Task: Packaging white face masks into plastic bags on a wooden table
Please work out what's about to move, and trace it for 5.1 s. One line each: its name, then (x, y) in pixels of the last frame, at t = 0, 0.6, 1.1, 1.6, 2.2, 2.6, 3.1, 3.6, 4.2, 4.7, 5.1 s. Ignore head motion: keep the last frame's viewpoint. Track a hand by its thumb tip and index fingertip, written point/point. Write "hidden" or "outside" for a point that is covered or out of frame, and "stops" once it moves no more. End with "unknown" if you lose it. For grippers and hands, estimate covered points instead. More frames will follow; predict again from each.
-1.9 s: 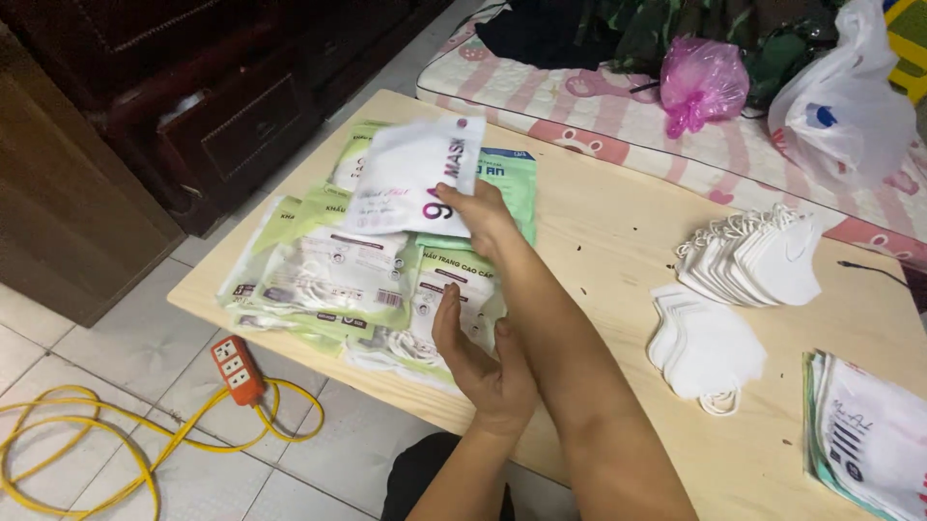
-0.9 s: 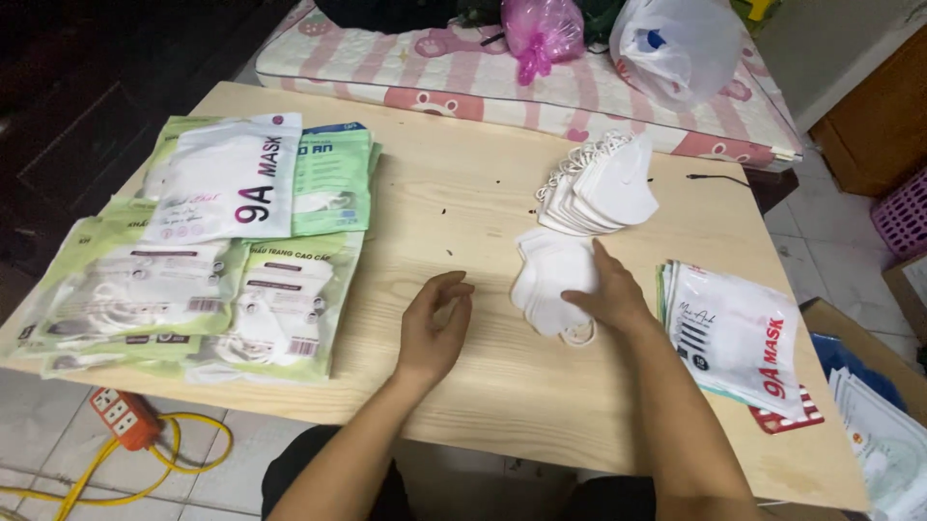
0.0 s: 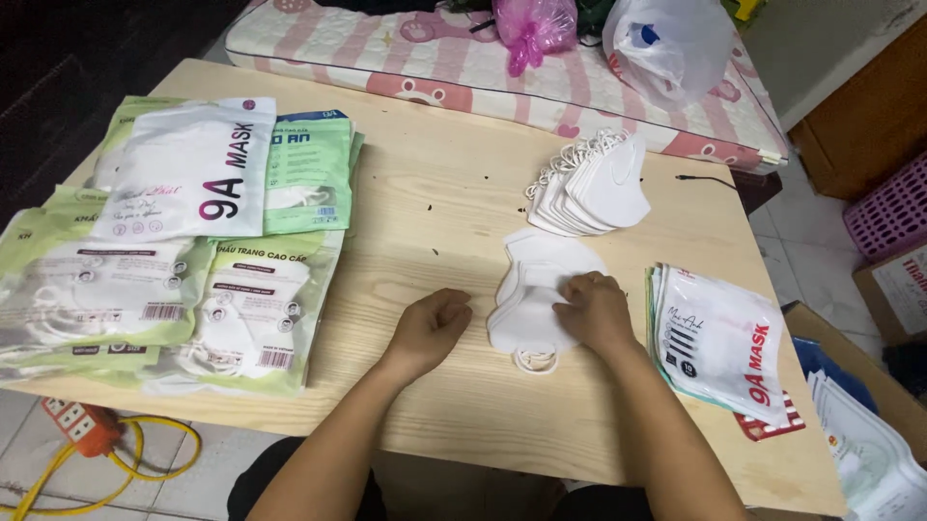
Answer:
stack of white face masks: (533, 311) (484, 360) (461, 345) (456, 331) (474, 354) (463, 335) (447, 319) (446, 317) (470, 357) (449, 332) (435, 316)
white face mask: hidden hidden (541, 303) (557, 337) (489, 351) hidden hidden hidden hidden hidden hidden
white face mask: hidden hidden hidden hidden hidden hidden (535, 315) (534, 349) (484, 355) hidden hidden
left hand: (466, 314)/(465, 301) (473, 313)/(489, 319) (456, 305)/(468, 300) (441, 297)/(453, 291) (464, 310)/(480, 310) (453, 301)/(466, 298) (433, 295)/(448, 288) (440, 296)/(454, 287) (472, 325)/(483, 318) (445, 306)/(453, 298) (427, 289)/(438, 278)
right hand: (557, 309)/(566, 298) (507, 341)/(510, 311) (545, 304)/(558, 270) (559, 319)/(560, 302) (501, 319)/(501, 312) (522, 289)/(522, 284) (557, 288)/(561, 274) (553, 314)/(545, 303) (497, 322)/(496, 313) (558, 298)/(567, 270) (567, 294)/(566, 281)

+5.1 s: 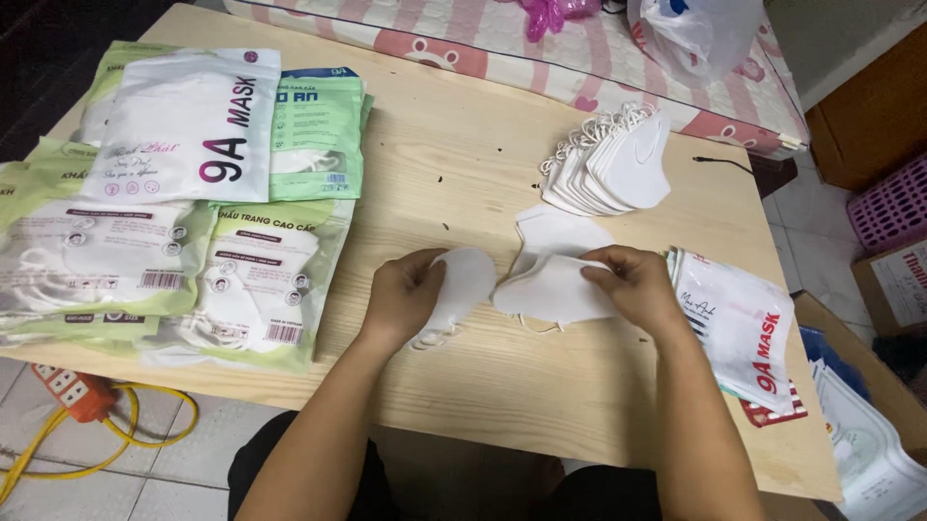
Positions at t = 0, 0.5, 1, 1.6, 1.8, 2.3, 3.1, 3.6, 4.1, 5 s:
stack of white face masks: (453, 294) (488, 330) (493, 333) (494, 334) (494, 338) (449, 280) (452, 294) (458, 291) (485, 320) (445, 277)
white face mask: (553, 291) (503, 324) hidden hidden hidden hidden hidden hidden hidden hidden
white face mask: hidden hidden hidden hidden hidden (561, 260) (546, 305) (545, 325) (492, 320) hidden
left hand: (442, 265)/(452, 254) (475, 290)/(490, 281) (485, 294)/(494, 287) (483, 292)/(496, 284) (490, 298)/(499, 287) (410, 252)/(423, 241) (436, 259)/(446, 249) (442, 265)/(453, 253) (479, 285)/(487, 268) (420, 252)/(422, 236)
right hand: (581, 275)/(581, 262) (534, 300)/(530, 284) (515, 298)/(515, 282) (516, 302)/(513, 291) (508, 304)/(506, 292) (532, 282)/(548, 269) (571, 271)/(567, 260) (576, 280)/(573, 269) (524, 285)/(527, 276) (573, 267)/(581, 254)

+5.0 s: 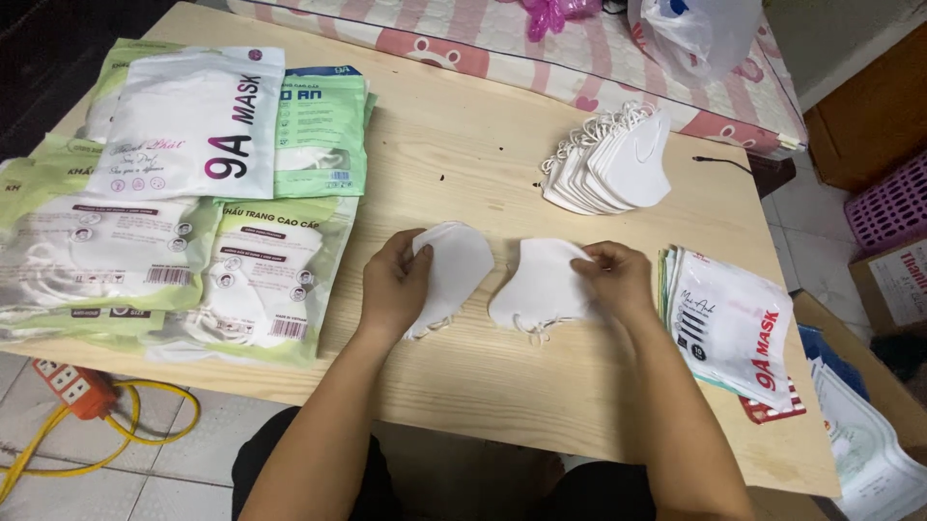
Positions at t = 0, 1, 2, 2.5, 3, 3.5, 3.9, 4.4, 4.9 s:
stack of white face masks: (448, 275) (484, 308) (456, 284) (454, 283) (456, 282) (455, 282) (455, 289) (457, 291) (468, 305)
white face mask: (542, 285) (492, 305) hidden hidden hidden hidden hidden hidden hidden
white face mask with discolored loop: hidden hidden (550, 282) (549, 284) (616, 247) (607, 255) stops
white face mask: hidden hidden hidden hidden (548, 270) (548, 270) (543, 271) (550, 266) (485, 315)
left hand: (423, 250)/(425, 234) (471, 277)/(478, 262) (433, 250)/(439, 239) (434, 248)/(440, 237) (434, 249)/(440, 236) (433, 250)/(438, 237) (434, 255)/(439, 242) (435, 257)/(436, 247) (451, 263)/(453, 255)
right hand: (574, 266)/(582, 254) (526, 286)/(529, 276) (562, 279)/(579, 247) (561, 284)/(568, 262) (647, 254)/(654, 252) (534, 299)/(546, 276) (549, 287)/(549, 282) (537, 276)/(541, 269) (497, 299)/(491, 271)

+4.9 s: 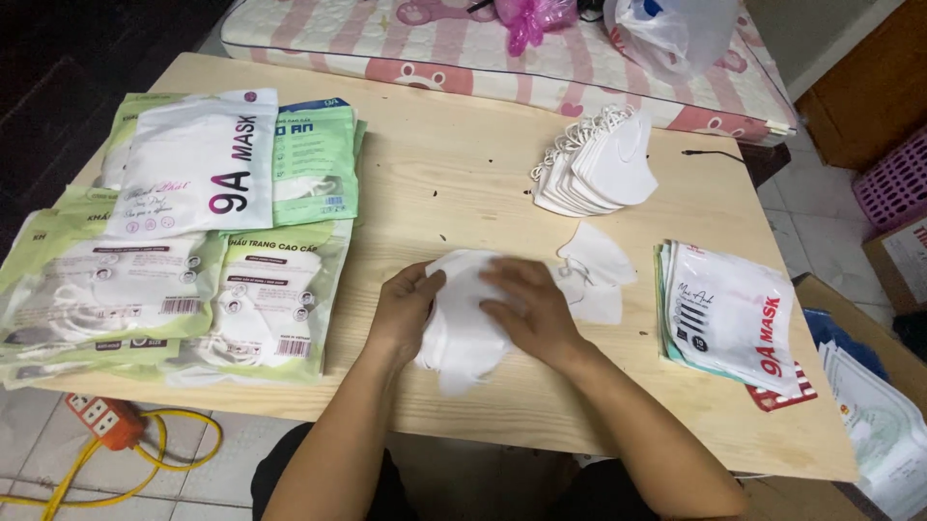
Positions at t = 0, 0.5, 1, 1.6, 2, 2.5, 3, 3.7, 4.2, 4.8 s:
stack of white face masks: (463, 311) (472, 338) (483, 336) (447, 296) (459, 326) (484, 333) (484, 351) (421, 306) (450, 301) (474, 327)
white face mask: (472, 318) (472, 338) hidden hidden hidden hidden hidden hidden hidden hidden
white face mask: (594, 298) (594, 298) (594, 298) (553, 272) (500, 292) (490, 329) hidden hidden hidden hidden
left hand: (444, 273)/(446, 265) (465, 290)/(470, 281) (489, 305)/(490, 293) (424, 267)/(425, 259) (455, 284)/(454, 278) (473, 297)/(477, 290) (486, 310)/(487, 298) (420, 304)/(375, 279) (411, 281)/(398, 231) (476, 261)/(467, 279)
right hand: (487, 303)/(479, 277) (491, 309)/(496, 305) (512, 292)/(517, 286) (554, 288)/(556, 284) (490, 335)/(485, 326) (515, 291)/(519, 273) (501, 302)/(506, 287) (478, 327)/(478, 311) (482, 320)/(480, 300) (497, 307)/(493, 287)

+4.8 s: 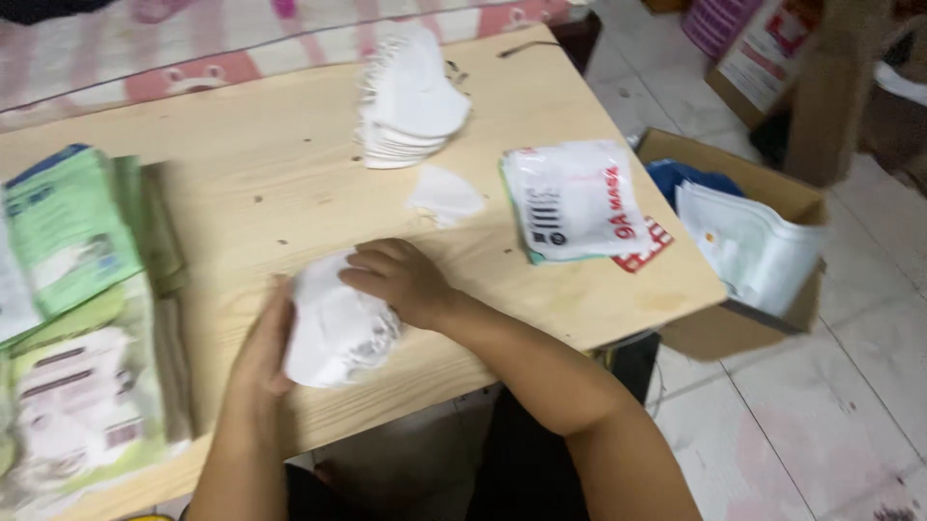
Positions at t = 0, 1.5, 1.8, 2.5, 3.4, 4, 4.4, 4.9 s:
stack of white face masks: (338, 321) (348, 309) (354, 311) (330, 326) (318, 322) (330, 326) stops
left hand: (290, 261)/(315, 276) (323, 293)/(322, 278) (331, 296)/(322, 282) (327, 315)/(319, 296) (261, 266)/(315, 284) (275, 271)/(345, 276) (268, 275)/(350, 277) (263, 269)/(350, 271)

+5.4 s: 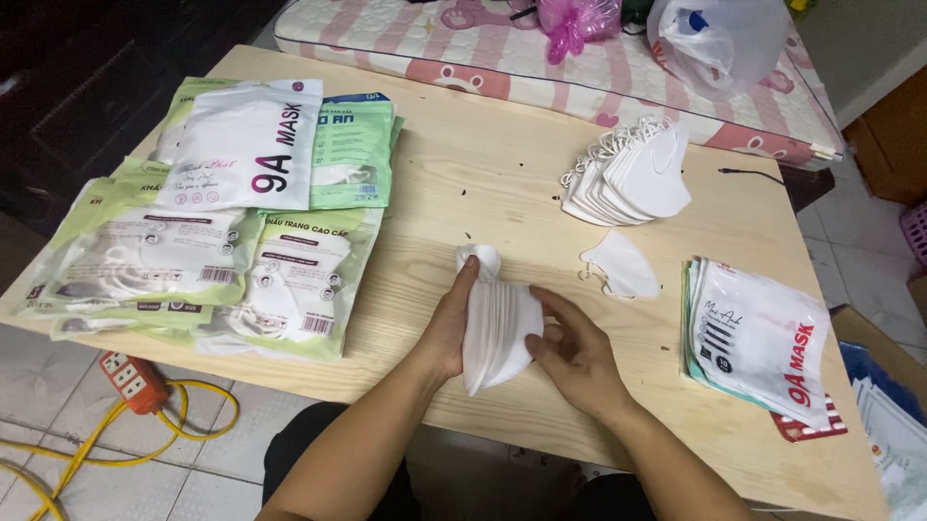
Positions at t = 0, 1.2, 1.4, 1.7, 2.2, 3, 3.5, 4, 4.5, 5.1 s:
stack of white face masks: (498, 329) (498, 329) (500, 329) (498, 329) (499, 330) (498, 331) (499, 330) (499, 330) (499, 331) (514, 305)
left hand: (480, 258)/(510, 284) (480, 263)/(494, 278) (482, 262)/(495, 274) (482, 265)/(495, 276) (487, 267)/(495, 281) (488, 263)/(497, 280) (488, 264)/(500, 281) (487, 262)/(501, 279) (490, 262)/(504, 282) (468, 256)/(457, 263)
right hand: (535, 342)/(536, 299) (531, 338)/(525, 315) (541, 338)/(537, 303) (527, 343)/(524, 313) (535, 341)/(529, 318) (530, 342)/(525, 318) (539, 331)/(535, 292) (534, 341)/(531, 298) (527, 337)/(520, 308) (542, 318)/(554, 281)

